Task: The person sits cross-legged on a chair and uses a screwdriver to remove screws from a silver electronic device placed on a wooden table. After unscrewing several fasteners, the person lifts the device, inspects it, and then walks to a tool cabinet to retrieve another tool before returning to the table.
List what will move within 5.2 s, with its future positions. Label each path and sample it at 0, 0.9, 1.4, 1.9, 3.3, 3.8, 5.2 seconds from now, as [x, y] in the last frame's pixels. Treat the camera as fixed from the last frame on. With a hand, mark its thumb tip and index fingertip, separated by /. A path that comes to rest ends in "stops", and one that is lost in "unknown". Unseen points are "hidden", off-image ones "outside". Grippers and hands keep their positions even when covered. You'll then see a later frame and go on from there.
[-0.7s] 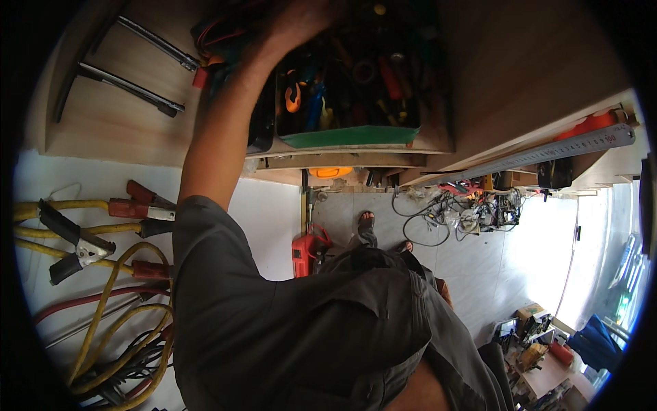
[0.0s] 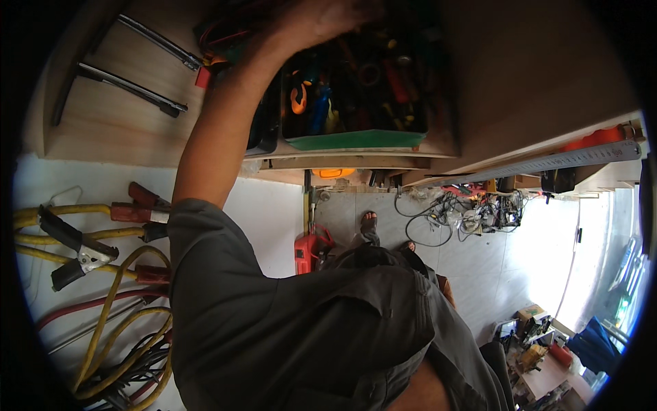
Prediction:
small green-handled screwdriver: hidden [340, 17] [261, 55] [298, 105] [471, 367] [457, 400] outside
left hand: [381, 17]/[374, 13] [340, 25]/[341, 23] [250, 13]/[265, 10] [297, 70]/[313, 58] [489, 369]/[483, 370] [469, 398]/[466, 397] outside
right hand: [429, 279]/[425, 276] [430, 279]/[425, 277] [422, 260]/[421, 254] [416, 255]/[414, 253] [464, 363]/[463, 353] [455, 399]/[456, 396] outside

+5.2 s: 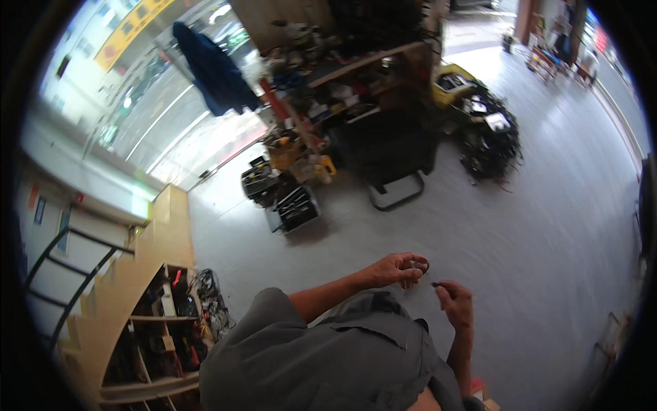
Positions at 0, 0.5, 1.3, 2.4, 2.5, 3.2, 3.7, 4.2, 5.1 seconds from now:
small green-handled screwdriver: [437, 286] [530, 254] [594, 213] [636, 222] [639, 222] [639, 230] hidden hidden hidden
left hand: [420, 272]/[424, 265] [526, 241]/[519, 243] [592, 202]/[589, 203] [596, 186]/[594, 188] [596, 188]/[594, 189] [632, 194]/[630, 195] [627, 213]/[625, 214] [644, 208]/[642, 209] unknown
right hand: [438, 289]/[435, 286] [535, 255]/[528, 255] [597, 209]/[592, 211] [636, 218]/[634, 221] [639, 219]/[637, 222] [639, 227]/[637, 229] unknown

